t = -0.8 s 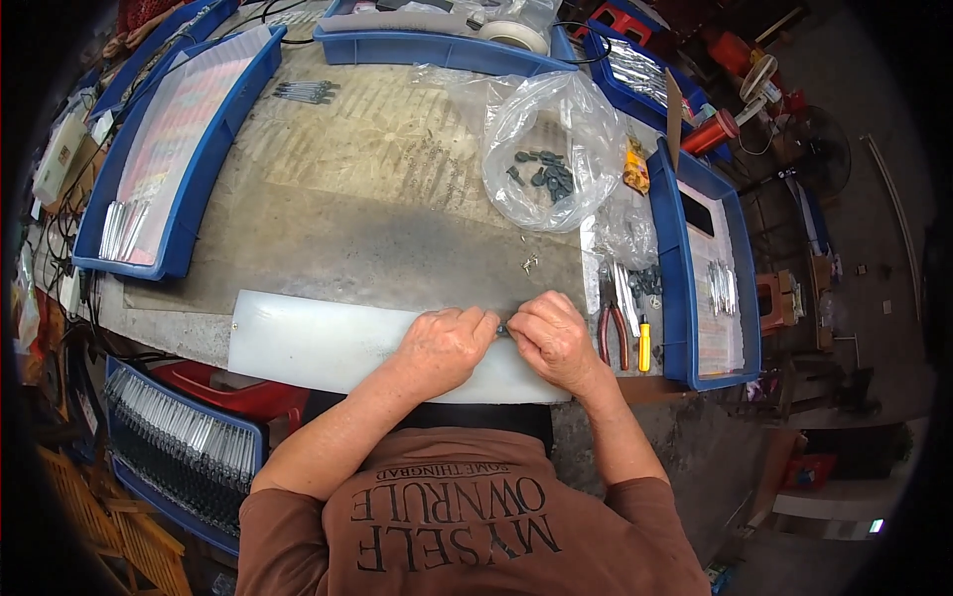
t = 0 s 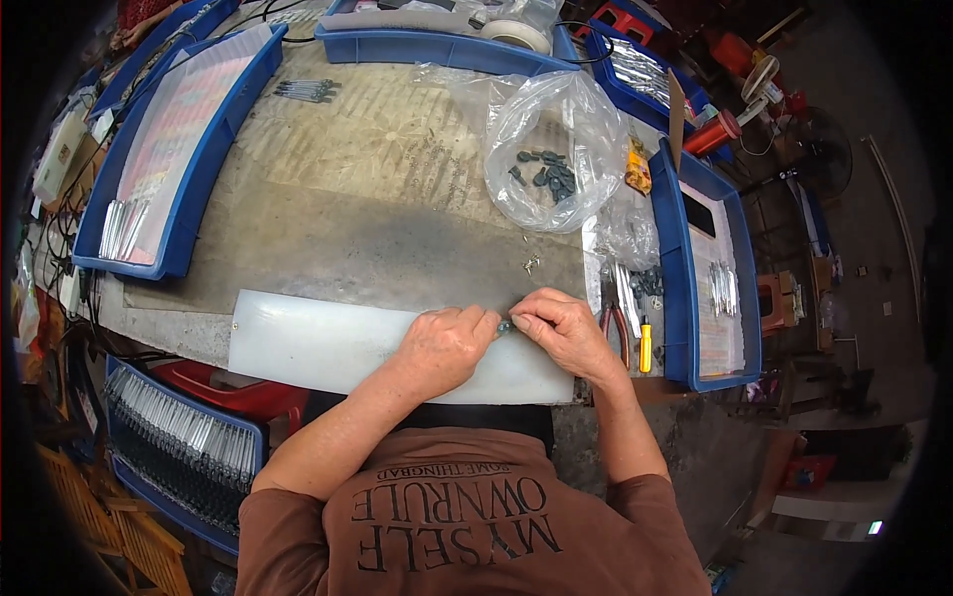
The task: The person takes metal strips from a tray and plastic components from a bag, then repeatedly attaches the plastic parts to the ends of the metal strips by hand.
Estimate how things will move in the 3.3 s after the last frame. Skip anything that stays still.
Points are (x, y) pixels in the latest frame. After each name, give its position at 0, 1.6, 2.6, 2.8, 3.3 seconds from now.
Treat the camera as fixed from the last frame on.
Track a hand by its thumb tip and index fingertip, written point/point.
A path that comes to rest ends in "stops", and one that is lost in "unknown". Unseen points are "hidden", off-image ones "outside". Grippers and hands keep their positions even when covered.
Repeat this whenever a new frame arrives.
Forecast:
right hand: (519, 320)/(518, 314) (522, 284)/(520, 286) (522, 330)/(524, 327) (519, 332)/(520, 329) (517, 322)/(523, 311)

